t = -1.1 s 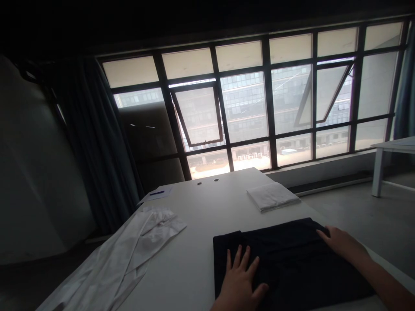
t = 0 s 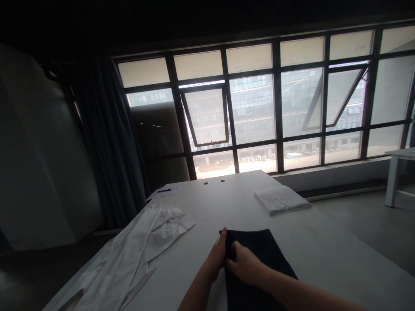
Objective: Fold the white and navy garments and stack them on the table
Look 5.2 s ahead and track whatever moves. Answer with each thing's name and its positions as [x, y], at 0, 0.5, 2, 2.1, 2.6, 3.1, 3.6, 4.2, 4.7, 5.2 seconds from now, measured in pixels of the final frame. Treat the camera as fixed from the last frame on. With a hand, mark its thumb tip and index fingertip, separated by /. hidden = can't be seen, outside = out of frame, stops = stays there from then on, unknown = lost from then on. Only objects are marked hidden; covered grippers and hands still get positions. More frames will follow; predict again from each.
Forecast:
navy garment: [258, 263] [258, 270] [259, 265] [258, 265] [258, 261] [260, 270] [263, 277] [263, 280] [259, 275] [262, 272]
left hand: [226, 229]/[234, 239] [226, 234]/[227, 241] [274, 309]/[261, 307] [272, 307]/[260, 308] [270, 308]/[263, 265] [253, 299]/[254, 276] [229, 240]/[227, 249] [227, 243]/[227, 241] [259, 282]/[247, 247] [250, 277]/[245, 269]
right hand: [231, 261]/[230, 250] [236, 303]/[235, 300] [314, 293]/[308, 286] [315, 295]/[309, 288] [280, 295]/[265, 267] unknown

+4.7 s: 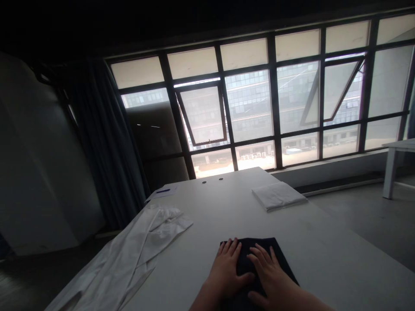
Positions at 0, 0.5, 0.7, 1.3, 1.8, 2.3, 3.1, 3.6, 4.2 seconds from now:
navy garment: [253, 270] [256, 267] [251, 259] [243, 245] [243, 257] [251, 257] [248, 260] [249, 257] [249, 253]
left hand: [253, 278]/[243, 244] [244, 274]/[239, 265] outside/[248, 277] [225, 237]/[227, 238] [209, 221]/[214, 220] [211, 223]/[219, 224] [242, 288]/[248, 268] unknown
right hand: [254, 303]/[246, 266] [247, 298]/[251, 302] [258, 289]/[254, 286] [273, 263]/[263, 248] [278, 246]/[264, 242] [272, 232]/[264, 232] [258, 279]/[249, 253] [255, 299]/[249, 286] [268, 283]/[256, 276]

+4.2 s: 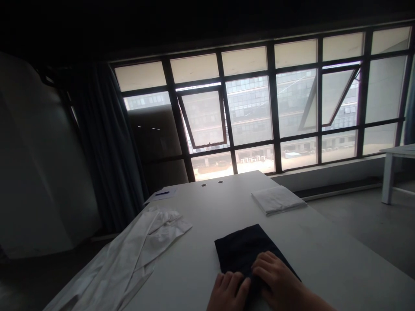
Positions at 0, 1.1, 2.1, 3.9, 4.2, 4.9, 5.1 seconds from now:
navy garment: [249, 256] [245, 250] [267, 173] [272, 199] stops
white shirt: [131, 257] [131, 257] [131, 257] hidden [131, 250] [223, 265] [224, 254]
left hand: [244, 286]/[249, 280] [246, 294]/[244, 268] [234, 287]/[237, 268] unknown
right hand: [268, 288]/[256, 280] [267, 269]/[255, 266] [281, 178]/[279, 174] [252, 258]/[252, 244] [252, 258]/[251, 243] [245, 262]/[241, 262] [245, 260]/[241, 255]

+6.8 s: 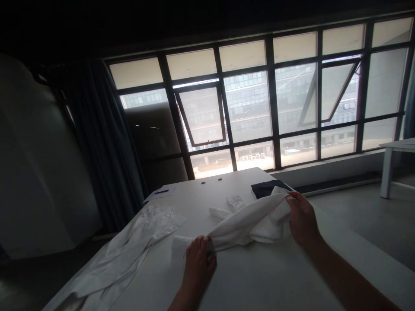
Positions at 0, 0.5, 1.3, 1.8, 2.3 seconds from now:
white shirt: [243, 225] [259, 225] [250, 253] [247, 259] [255, 255]
left hand: [208, 257]/[211, 241] [190, 231]/[190, 230] unknown
right hand: [287, 197]/[286, 197] [329, 183]/[332, 180] [247, 291]/[236, 278] [253, 218]/[258, 214] [273, 201]/[274, 192]

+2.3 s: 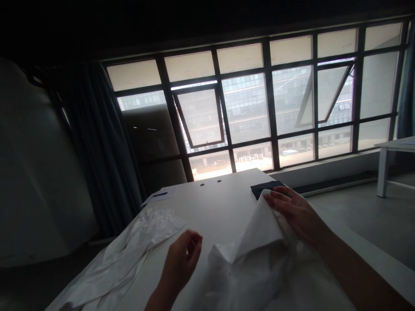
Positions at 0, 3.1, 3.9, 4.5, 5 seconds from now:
white shirt: [258, 257] [244, 265] [252, 278] [253, 281] [238, 274]
left hand: [200, 242]/[199, 244] [224, 282]/[225, 268] outside/[224, 291] [227, 302]/[225, 272] [174, 244]/[176, 244]
right hand: [275, 201]/[276, 192] [264, 242]/[258, 238] [270, 273]/[263, 268] [248, 267]/[241, 251] [256, 248]/[253, 237]

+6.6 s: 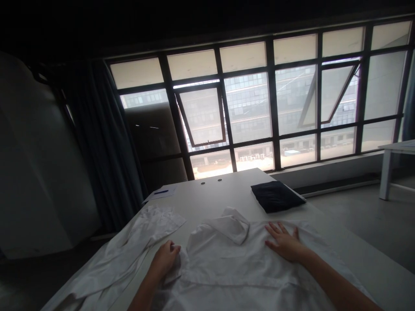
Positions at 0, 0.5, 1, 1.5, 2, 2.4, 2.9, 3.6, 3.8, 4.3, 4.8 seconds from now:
white shirt: [241, 270] [240, 270] [240, 269] [243, 270] [248, 272] [248, 273] [252, 280] [248, 278] stops
left hand: [177, 246]/[174, 249] [179, 246]/[175, 247] [171, 275]/[173, 252] [228, 275]/[222, 249] [224, 273]/[219, 250] [222, 292]/[218, 257] [232, 305]/[227, 273] [219, 283]/[211, 254] [201, 258]/[197, 255] [191, 249]/[195, 241] [190, 248]/[183, 259]
right hand: [267, 241]/[265, 227] [267, 240]/[265, 227] [266, 243]/[262, 229] [262, 247]/[259, 230] [287, 231]/[287, 220] [280, 259]/[278, 243] [256, 267]/[242, 253] [230, 244]/[226, 230] [234, 262]/[232, 244] [235, 265]/[230, 245] [230, 276]/[227, 251]

